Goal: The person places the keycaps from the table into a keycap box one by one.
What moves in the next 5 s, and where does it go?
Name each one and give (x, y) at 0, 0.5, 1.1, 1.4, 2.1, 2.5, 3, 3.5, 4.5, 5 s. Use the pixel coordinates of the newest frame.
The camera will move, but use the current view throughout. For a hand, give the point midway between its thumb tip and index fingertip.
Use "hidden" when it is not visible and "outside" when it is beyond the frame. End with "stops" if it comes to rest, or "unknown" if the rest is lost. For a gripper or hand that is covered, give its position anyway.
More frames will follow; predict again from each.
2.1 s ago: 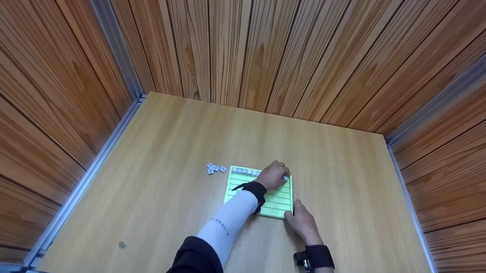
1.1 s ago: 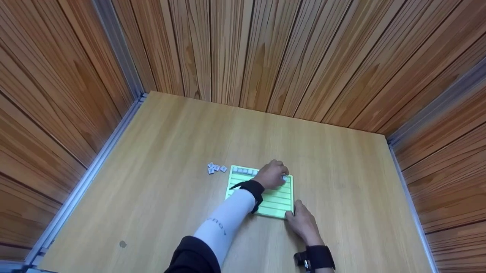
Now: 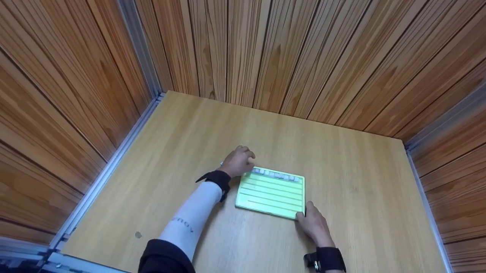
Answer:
small grey keycap: (236, 167) (236, 167) (236, 168) (236, 168) (236, 165) (238, 164) (242, 164) (243, 165) (244, 165) (246, 169)
left hand: (257, 162) (242, 166) (241, 169) (241, 169) (241, 167) (242, 166) (246, 166) (249, 166) (250, 165) (252, 171)

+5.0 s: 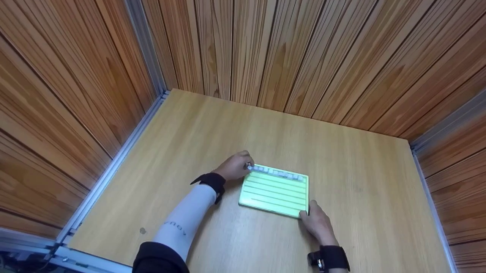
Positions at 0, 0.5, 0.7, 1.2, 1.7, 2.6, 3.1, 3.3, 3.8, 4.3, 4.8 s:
left hand: (256, 170) (256, 174) (256, 175) (255, 175) (255, 175) (244, 168) (237, 168) (233, 168) (232, 170) (235, 167) (243, 166)

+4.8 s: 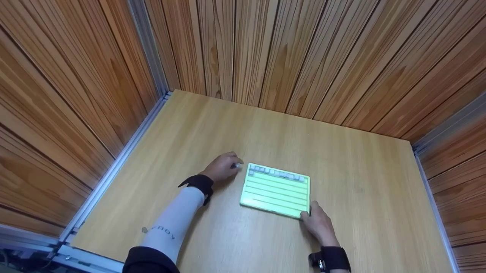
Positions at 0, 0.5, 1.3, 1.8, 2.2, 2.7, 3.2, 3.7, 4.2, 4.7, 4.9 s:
small grey keycap: (238, 165) (243, 165) (253, 167) (258, 169) (257, 172) stops
left hand: (245, 166) (249, 168) (259, 169) (262, 171) (262, 174) (261, 175) (261, 175) (261, 174) (255, 167) (241, 163) (236, 164)

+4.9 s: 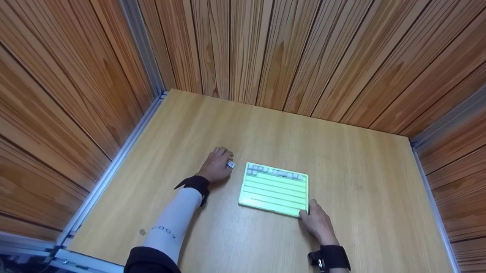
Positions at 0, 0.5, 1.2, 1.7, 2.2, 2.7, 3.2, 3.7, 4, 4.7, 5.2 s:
small grey keycap: hidden hidden hidden hidden (238, 159) (242, 159) (248, 163) (256, 168) (264, 176) stops
left hand: (234, 163) (234, 164) (233, 166) (240, 163) (242, 160) (247, 161) (254, 166) (261, 170) (263, 171) (271, 178) (271, 176)

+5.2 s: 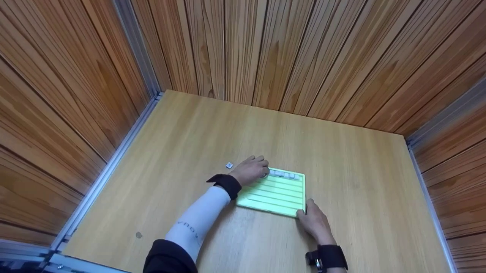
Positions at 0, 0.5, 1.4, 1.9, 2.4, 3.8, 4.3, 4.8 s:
left hand: (268, 176) (261, 174) (261, 171) (261, 171) (263, 174) (262, 176) (260, 174) (246, 166)

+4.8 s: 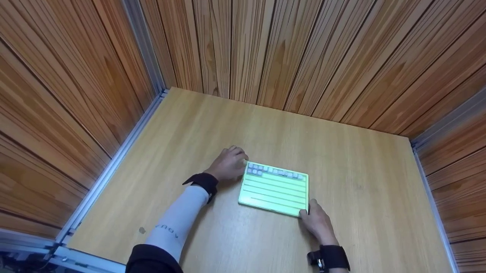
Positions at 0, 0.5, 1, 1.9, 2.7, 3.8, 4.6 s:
small grey keycap: (232, 163) (232, 163) (234, 162) (238, 162) (247, 164) (268, 174) (267, 174)
left hand: (250, 165) (241, 164) (241, 167) (244, 164) (254, 165) (271, 175) (270, 176)

